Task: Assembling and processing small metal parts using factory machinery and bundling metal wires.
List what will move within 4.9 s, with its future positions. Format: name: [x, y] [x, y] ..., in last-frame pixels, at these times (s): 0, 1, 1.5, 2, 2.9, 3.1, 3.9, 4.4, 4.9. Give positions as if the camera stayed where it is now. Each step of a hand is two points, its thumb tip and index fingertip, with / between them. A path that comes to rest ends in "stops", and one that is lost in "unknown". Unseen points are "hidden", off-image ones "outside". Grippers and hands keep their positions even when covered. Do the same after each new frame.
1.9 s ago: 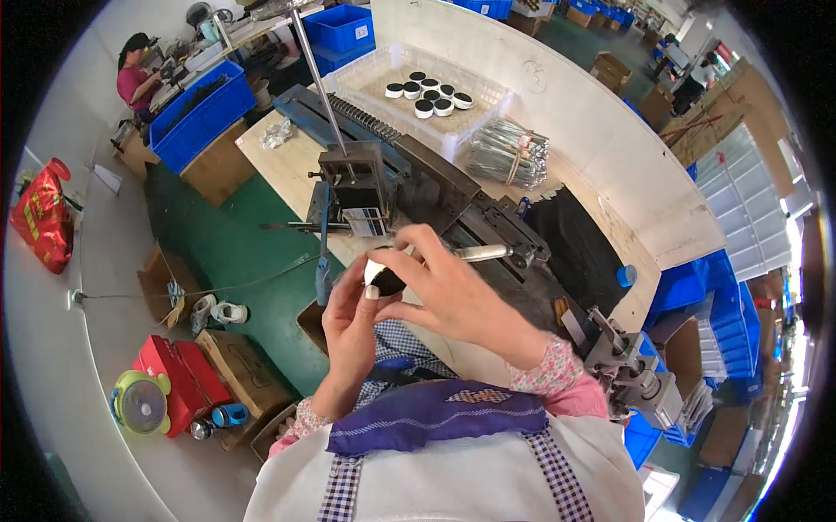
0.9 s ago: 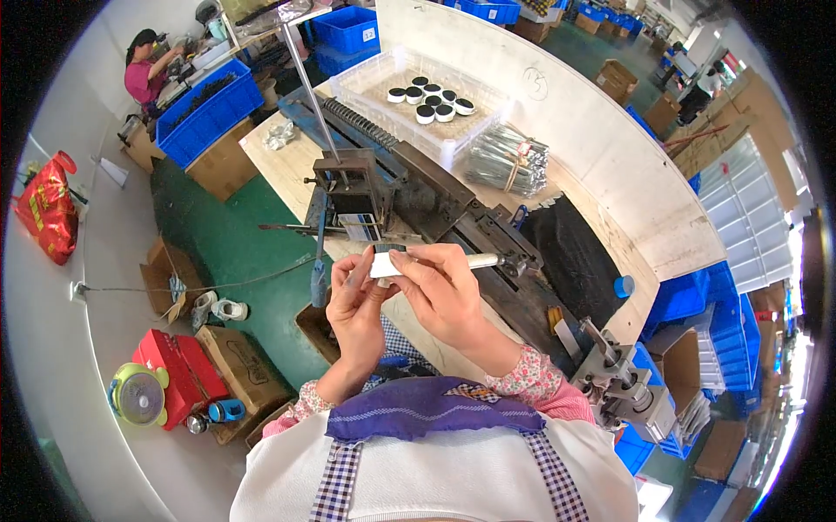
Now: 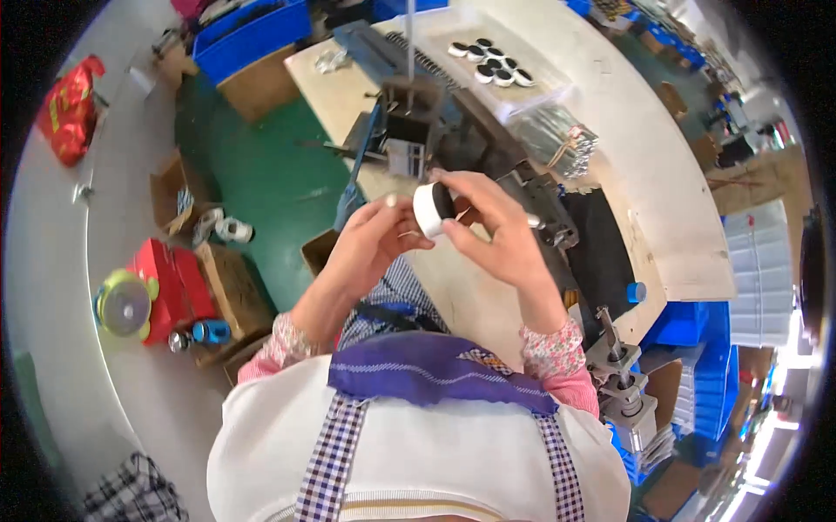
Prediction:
black bristle bundle wrapped in white paper: [434, 209] [378, 127] [388, 123] [394, 116] [411, 119] [407, 115] [414, 116] [418, 116] [412, 121]
weighted metal press rod: [410, 46] [407, 0] [408, 4] [404, 5] outside outside outside [422, 6] [411, 20]
left hand: [405, 201]/[421, 201] [350, 129]/[365, 127] [361, 127]/[377, 120] [386, 127]/[383, 129] [403, 120]/[402, 108] [398, 121]/[397, 108] [416, 136]/[419, 120] [412, 129]/[415, 110] [401, 133]/[409, 116]
right hand: [448, 227]/[443, 179] [399, 2]/[392, 21] outside outside outside outside outside/[419, 4] outside outside

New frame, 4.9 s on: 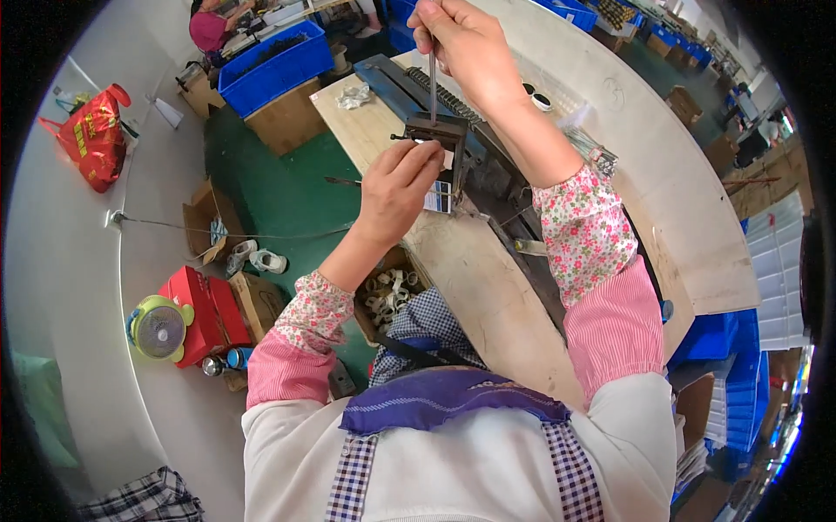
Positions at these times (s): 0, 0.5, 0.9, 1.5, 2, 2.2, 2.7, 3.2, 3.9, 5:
white paper band: hidden hidden hidden [435, 145] [436, 144] [434, 144] [431, 150] [376, 169] hidden hidden
weighted metal press rod: [432, 59] [435, 66] [428, 67] [422, 42] stops
left hand: [431, 169]/[438, 153] [431, 161]/[440, 150] [426, 152]/[411, 154] [437, 145]/[439, 149] [439, 141]/[437, 146] [438, 142]/[432, 148] [428, 149]/[422, 149] [371, 175]/[368, 171] [376, 310]/[375, 302] [466, 286]/[470, 271]
right hand: [421, 3]/[412, 28] [420, 0]/[412, 26] [419, 18]/[413, 37] [454, 66]/[445, 60] [534, 174]/[516, 177] [531, 198]/[513, 201] [509, 217]/[495, 219] [431, 178]/[422, 161] [510, 375]/[506, 365] [617, 201]/[608, 199]

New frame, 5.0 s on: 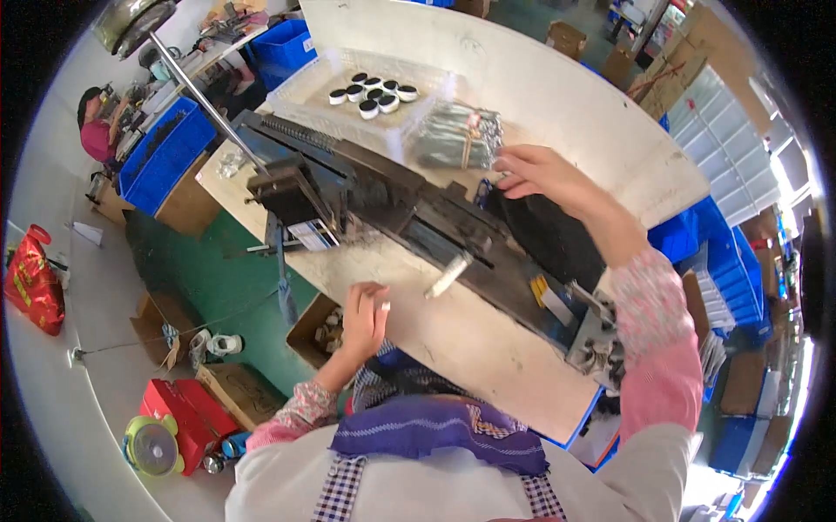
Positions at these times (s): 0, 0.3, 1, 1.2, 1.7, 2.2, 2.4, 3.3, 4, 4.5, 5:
large tied bundle of metal wires: [460, 137] [460, 137] [460, 137] [481, 134] [462, 140] [464, 141] [468, 138] [484, 137] [486, 138] [488, 140] [490, 148]
left hand: [392, 305]/[390, 289] [390, 310]/[385, 291] [364, 277]/[374, 268] [448, 163]/[451, 142] [423, 108]/[402, 113] [432, 112]/[426, 129] [445, 116]/[437, 133] [464, 158]/[466, 100] [476, 176]/[487, 117] [473, 181]/[486, 118] [496, 173]/[510, 106]
right hand: [511, 159]/[504, 161] [407, 110]/[420, 122] [505, 142]/[509, 138] [500, 173]/[503, 160] [493, 181]/[492, 168] [486, 181]/[492, 169] [483, 178]/[489, 165] [488, 142]/[503, 143] [504, 133]/[509, 137] [528, 132]/[535, 132] [513, 131]/[521, 143]

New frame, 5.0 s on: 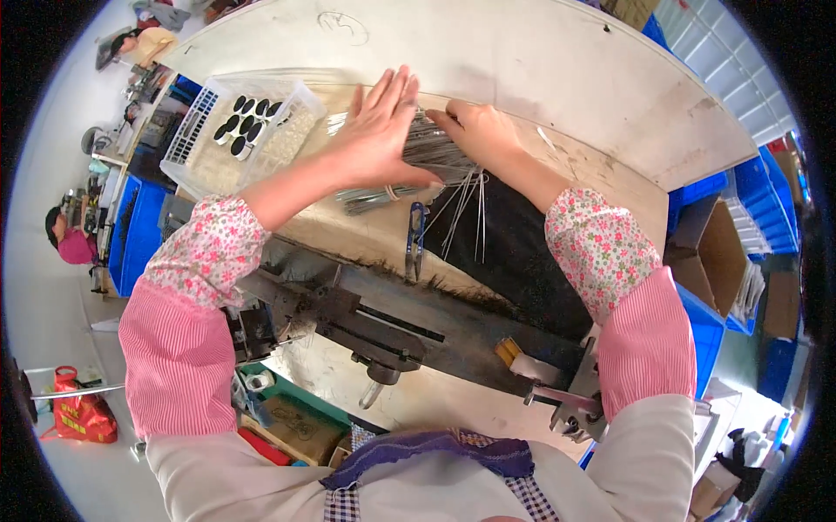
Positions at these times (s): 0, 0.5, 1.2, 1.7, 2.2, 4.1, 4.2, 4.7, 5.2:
large tied bundle of metal wires: [402, 159] [407, 155] [384, 152] [374, 147] [386, 150] [386, 150] [386, 150] [386, 150] [375, 147]
handful of metal wires: hidden [462, 144] [448, 108] [464, 109] [559, 106] [460, 409] stops
left hand: [424, 187]/[412, 84] [439, 180]/[452, 89] [446, 137]/[431, 108] [467, 125]/[457, 103] outside [398, 476]/[399, 474] [419, 475]/[422, 477] [439, 439]/[450, 425] [331, 171]/[323, 169]
right hand: [433, 115]/[454, 120] [465, 184]/[476, 180] [446, 144]/[466, 144] [409, 179]/[425, 167] [449, 192]/[455, 176] [680, 382]/[693, 312] [502, 416]/[511, 408] [539, 416]/[552, 396] [426, 188]/[439, 152]

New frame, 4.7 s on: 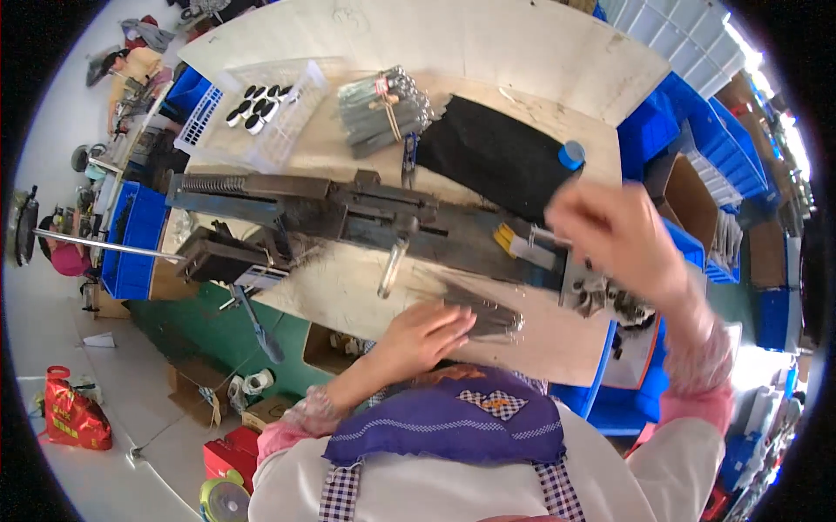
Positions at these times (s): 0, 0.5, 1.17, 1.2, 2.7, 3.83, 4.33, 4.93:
handful of metal wires: hidden hidden hidden hidden [429, 110] [444, 73] [443, 13] [490, 170]
left hand: [460, 341]/[469, 318] [344, 122]/[336, 123] [386, 103]/[390, 94] [394, 104]/[396, 93] [401, 120]/[404, 93] [444, 82]/[441, 64] [461, 17]/[449, 3] [503, 205]/[514, 165]
right hand: [550, 227]/[555, 217] [424, 130]/[430, 110] [422, 117]/[423, 116] [424, 115]/[426, 114] [436, 91]/[441, 98] [423, 118]/[418, 115] [425, 107]/[429, 89] [466, 91]/[471, 66]

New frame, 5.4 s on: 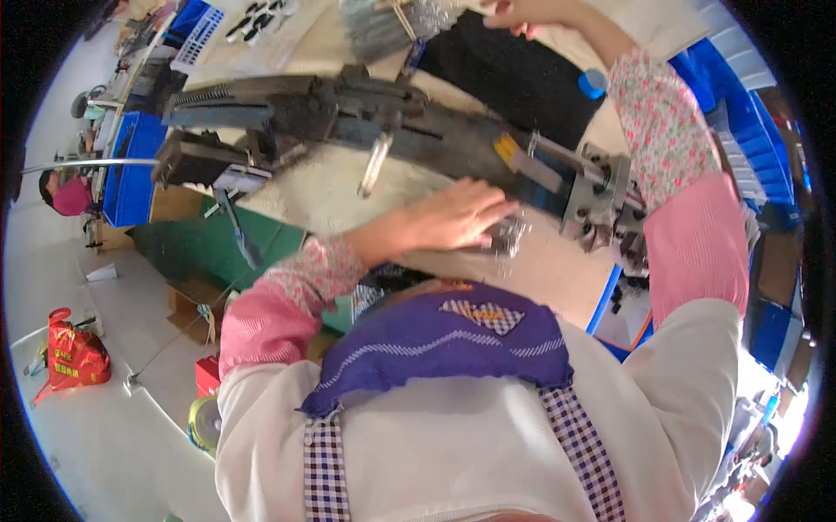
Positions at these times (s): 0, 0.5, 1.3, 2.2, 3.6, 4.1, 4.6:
handful of metal wires: [490, 231] [461, 229] stops
left hand: [483, 242]/[507, 204] [432, 85]/[429, 62] [358, 39]/outside [383, 70]/[383, 30] [362, 72]/[355, 43] [323, 86]/[323, 67] [321, 98]/[320, 73]
right hand: [476, 23]/[476, 8] outside [475, 31]/[482, 33] [419, 23]/[422, 22] [399, 36]/[394, 38] [402, 30]/[400, 39] [414, 29]/[412, 39]

